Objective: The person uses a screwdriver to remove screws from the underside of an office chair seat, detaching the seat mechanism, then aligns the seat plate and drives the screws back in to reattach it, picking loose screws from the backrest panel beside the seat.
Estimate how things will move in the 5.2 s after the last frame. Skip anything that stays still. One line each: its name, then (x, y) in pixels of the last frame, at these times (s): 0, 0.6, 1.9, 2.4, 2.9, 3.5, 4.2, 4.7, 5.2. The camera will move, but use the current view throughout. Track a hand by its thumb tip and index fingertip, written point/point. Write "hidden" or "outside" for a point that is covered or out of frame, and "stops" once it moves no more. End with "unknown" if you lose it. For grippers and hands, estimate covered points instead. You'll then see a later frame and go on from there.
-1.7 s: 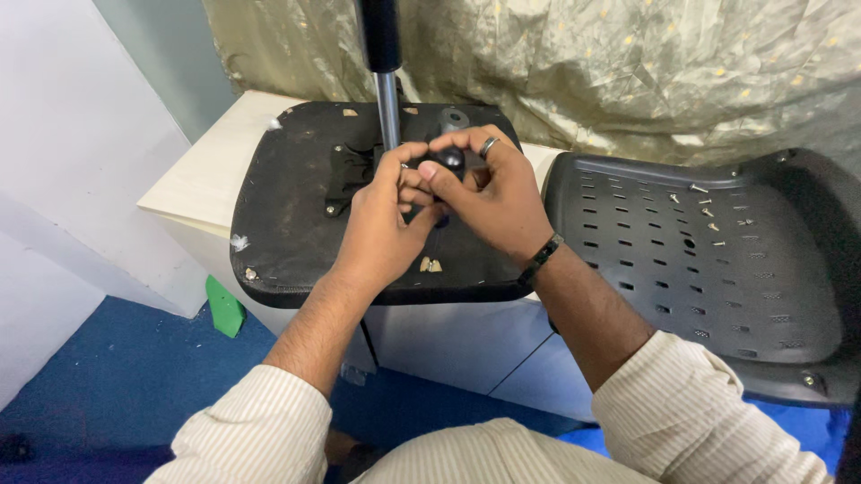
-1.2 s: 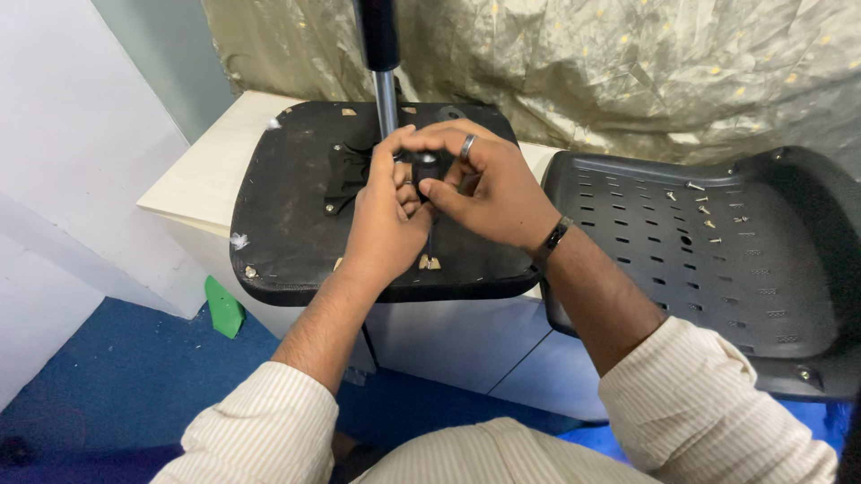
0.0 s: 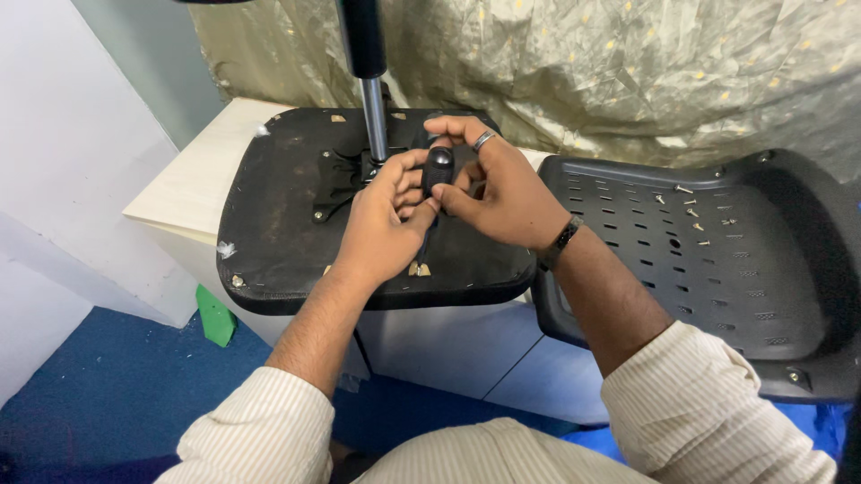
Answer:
left hand: (442, 206)/(435, 152) (445, 227)/(430, 178) (442, 224)/(433, 175) (441, 227)/(430, 171) (444, 222)/(424, 166) (446, 226)/(424, 172) (443, 217)/(425, 170) (444, 227)/(420, 163) (442, 222)/(418, 160)
right hand: (440, 196)/(432, 128) (424, 205)/(448, 167) (437, 195)/(425, 139) (436, 192)/(428, 138) (436, 193)/(430, 145) (428, 188)/(419, 147) (432, 198)/(414, 146) (427, 201)/(424, 162) (433, 197)/(419, 162)

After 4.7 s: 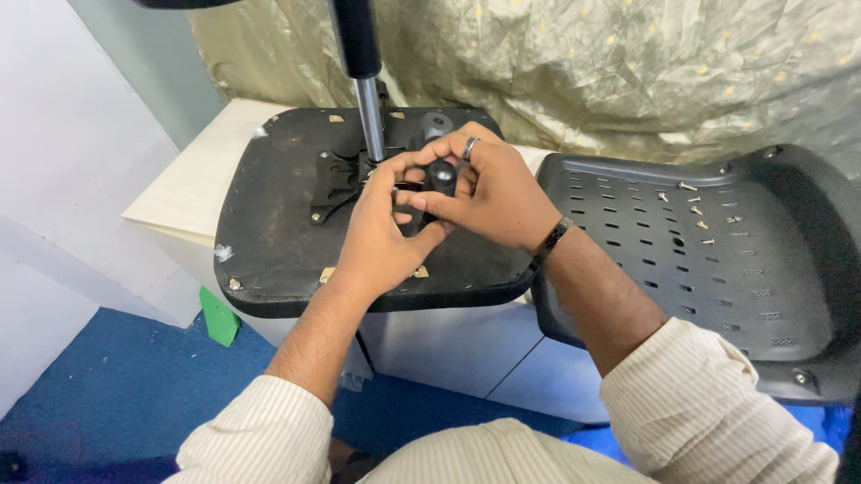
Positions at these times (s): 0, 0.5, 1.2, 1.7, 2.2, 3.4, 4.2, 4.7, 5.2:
black-handled screwdriver: (439, 188) (430, 187) (425, 192) (434, 192) (425, 190) (446, 197) (423, 194) (417, 195) (424, 194)
left hand: (440, 228)/(415, 164) (438, 223)/(414, 161) (438, 227)/(415, 162) (437, 227)/(418, 176) (431, 225)/(413, 173) (436, 241)/(420, 190) (429, 232)/(418, 185) (418, 219)/(417, 183) (430, 231)/(416, 193)
right hand: (421, 202)/(418, 162) (427, 198)/(413, 163) (423, 199)/(412, 164) (426, 193)/(417, 159) (419, 199)/(413, 162) (409, 208)/(407, 163) (410, 211)/(413, 166) (419, 194)/(403, 150) (414, 194)/(406, 170)

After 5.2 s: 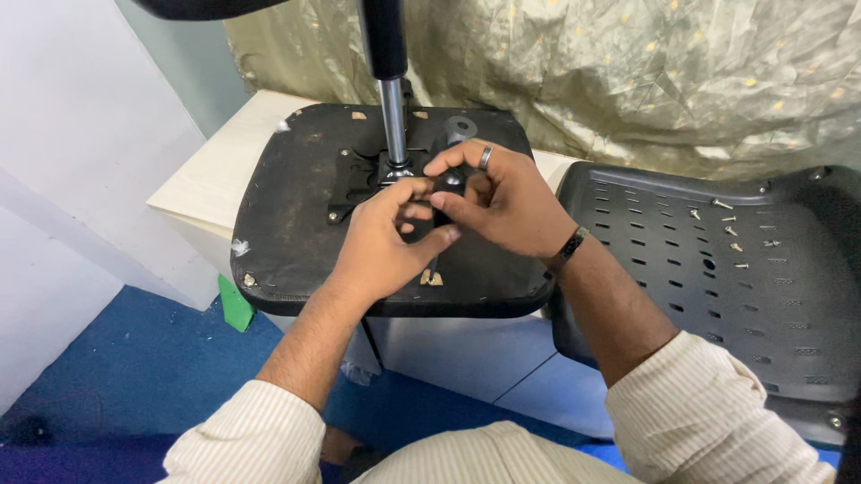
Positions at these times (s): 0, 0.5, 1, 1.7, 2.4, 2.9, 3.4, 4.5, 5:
black-handled screwdriver: (447, 196) (460, 198) (454, 197) (466, 200) (458, 196) (462, 191) (442, 197) (418, 199) (438, 200)
left hand: (451, 234)/(438, 194) (454, 240)/(442, 205) (449, 230)/(447, 199) (462, 245)/(438, 201) (452, 239)/(442, 195) (443, 223)/(437, 194) (455, 224)/(437, 192) (431, 225)/(413, 174) (453, 244)/(443, 190)
right hand: (436, 197)/(429, 172) (440, 206)/(465, 179) (454, 192)/(447, 165) (425, 200)/(461, 186) (423, 186)/(456, 163) (440, 200)/(445, 170) (450, 203)/(425, 164) (438, 212)/(449, 181) (428, 210)/(424, 180)

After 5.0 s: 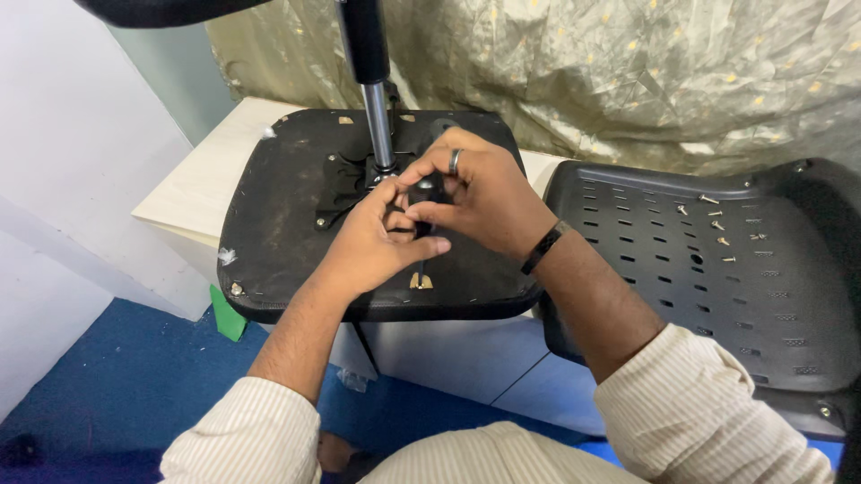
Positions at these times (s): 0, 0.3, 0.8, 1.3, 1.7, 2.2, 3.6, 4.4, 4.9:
black-handled screwdriver: (424, 202) (445, 203) (449, 241) (445, 221) (436, 205) (443, 209) (442, 203) (438, 217) (434, 224)
left hand: (440, 246)/(429, 191) (430, 227)/(436, 201) (466, 268)/(442, 238) (446, 251)/(437, 220) (440, 227)/(438, 214) (447, 235)/(439, 212) (443, 243)/(436, 236) (441, 247)/(437, 248) (436, 245)/(437, 237)
right hand: (413, 212)/(409, 182) (413, 201)/(440, 182) (410, 212)/(467, 216) (421, 206)/(464, 219) (454, 209)/(429, 175) (442, 224)/(421, 193) (409, 196)/(431, 193) (420, 150)/(434, 188) (413, 147)/(433, 186)

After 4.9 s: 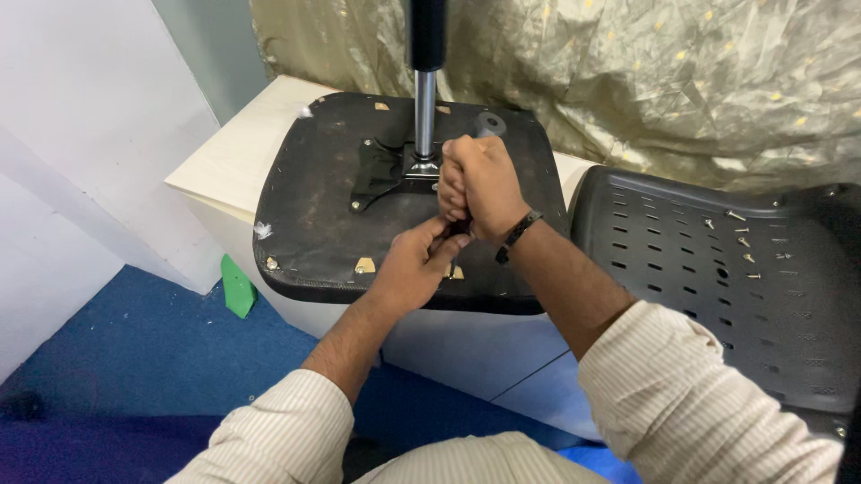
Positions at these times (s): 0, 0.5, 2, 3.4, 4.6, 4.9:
black-handled screwdriver: (461, 222) (461, 216) (506, 376) (481, 270) (580, 368) (509, 352)
black chair seat with mechanism and gas lift: (409, 200) (409, 200) (429, 209) (379, 219) (403, 221) (401, 223)
left hand: (460, 243)/(461, 235) (456, 246)/(462, 239) (315, 199)/(273, 182) (319, 300)/(318, 333) (328, 303)/(340, 325) (289, 244)/(316, 268)
right hand: (448, 145)/(466, 184) (424, 179)/(453, 208) (442, 320)/(454, 335) (458, 279)/(481, 266) (508, 327)/(503, 271) (485, 338)/(537, 320)

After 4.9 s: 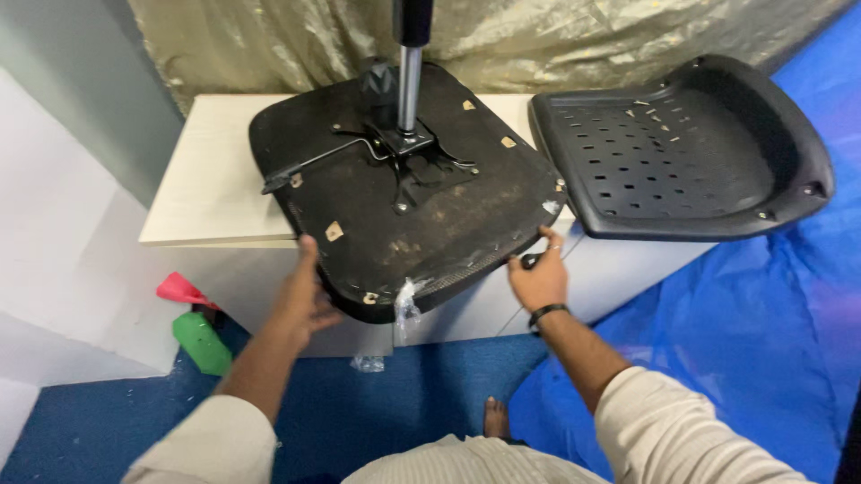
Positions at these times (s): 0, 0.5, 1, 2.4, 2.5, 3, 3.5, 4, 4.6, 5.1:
black-handled screwdriver: (533, 259) (530, 305) (528, 355) (549, 251) (547, 247) (541, 229) (576, 174) hidden hidden hidden
black chair seat with mechanism and gas lift: (404, 186) (392, 183) (392, 193) (392, 188) (388, 186) (380, 180) (357, 185) stops
left hand: (306, 240)/(324, 263) (284, 190)/(285, 220) (305, 235)/(303, 252) (311, 243)/(342, 274) (311, 242)/(340, 274) (315, 249)/(368, 270) (434, 293)/(451, 298) (573, 175)/(569, 190) (571, 162)/(565, 176) (535, 159)/(532, 173)
right hand: (509, 257)/(544, 225) (431, 288)/(512, 271) (472, 287)/(504, 277) (512, 271)/(545, 214) (515, 298)/(548, 211) (517, 259)/(532, 186) (556, 181)/(563, 175) (638, 153)/(653, 157) (634, 161)/(644, 167) (632, 162)/(640, 154)

